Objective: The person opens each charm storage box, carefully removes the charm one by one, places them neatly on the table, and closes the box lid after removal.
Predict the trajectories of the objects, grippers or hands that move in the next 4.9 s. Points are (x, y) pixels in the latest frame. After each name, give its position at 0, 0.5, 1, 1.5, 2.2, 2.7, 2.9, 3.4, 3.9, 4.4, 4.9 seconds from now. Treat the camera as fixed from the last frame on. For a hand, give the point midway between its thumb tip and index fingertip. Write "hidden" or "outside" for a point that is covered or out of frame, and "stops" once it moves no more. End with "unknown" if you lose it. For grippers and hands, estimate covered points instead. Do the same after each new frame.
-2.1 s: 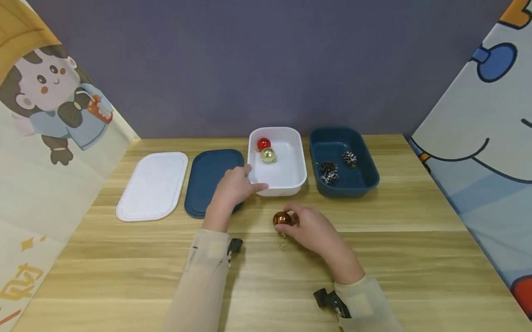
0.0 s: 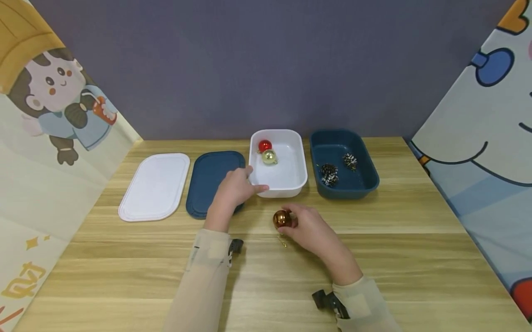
bronze ball ornament: (282, 219) (283, 219) (279, 214) (281, 215) (288, 208) stops
gold faceted ball ornament: (269, 157) (269, 157) (269, 157) (269, 157) (269, 157) (271, 150) (271, 151) (265, 154) (266, 157) (274, 150) (282, 162)
right hand: (282, 220) (283, 221) (279, 217) (284, 206) (271, 149) (273, 152) (273, 153) (264, 158) (266, 159) (272, 153) (284, 163)

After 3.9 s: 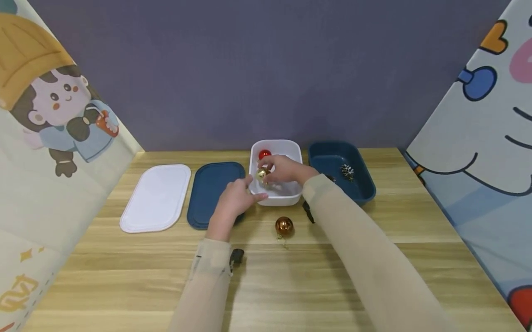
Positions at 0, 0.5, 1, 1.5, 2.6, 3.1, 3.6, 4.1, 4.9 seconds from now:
gold faceted ball ornament: (263, 173) (270, 167) (276, 181) (303, 211) (308, 229) (309, 230) (310, 232) (313, 230) (325, 228)
right hand: (262, 175) (268, 170) (278, 182) (305, 213) (310, 232) (310, 234) (310, 234) (313, 232) (323, 230)

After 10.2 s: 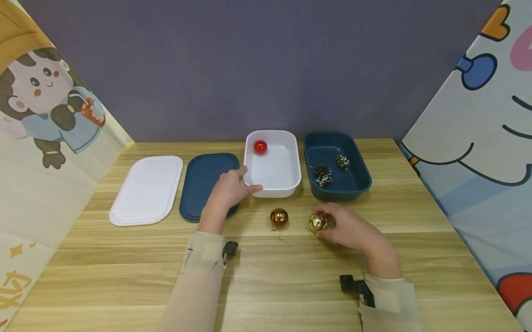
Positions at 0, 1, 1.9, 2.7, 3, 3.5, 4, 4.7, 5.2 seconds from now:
red ball ornament: (260, 147) (260, 147) (260, 147) (260, 147) (260, 148) (259, 154) (263, 155) (284, 154) (308, 174)
right hand: (318, 223) (318, 183) (281, 133) (263, 146) (260, 148) (258, 157) (263, 160) (280, 163) (304, 177)

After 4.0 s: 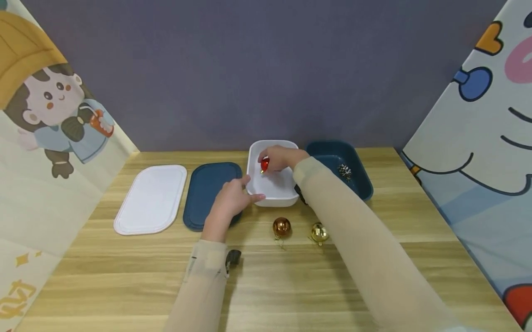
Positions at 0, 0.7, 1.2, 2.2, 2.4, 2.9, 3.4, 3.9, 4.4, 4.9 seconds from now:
red ball ornament: (265, 164) (286, 163) (309, 182) (352, 227) (354, 229) (358, 229) (359, 232) stops
right hand: (265, 169) (282, 172) (305, 186) (351, 231) (353, 233) (357, 233) stops

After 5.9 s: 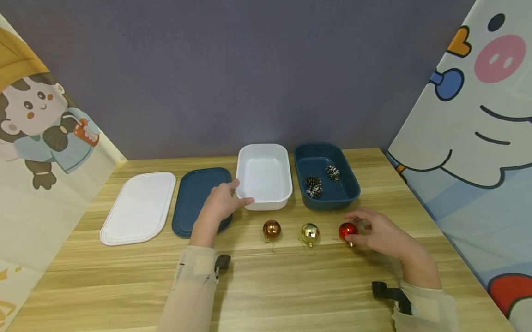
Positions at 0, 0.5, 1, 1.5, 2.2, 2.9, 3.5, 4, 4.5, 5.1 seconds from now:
right hand: (347, 230) (362, 198) (352, 181) (348, 180) stops

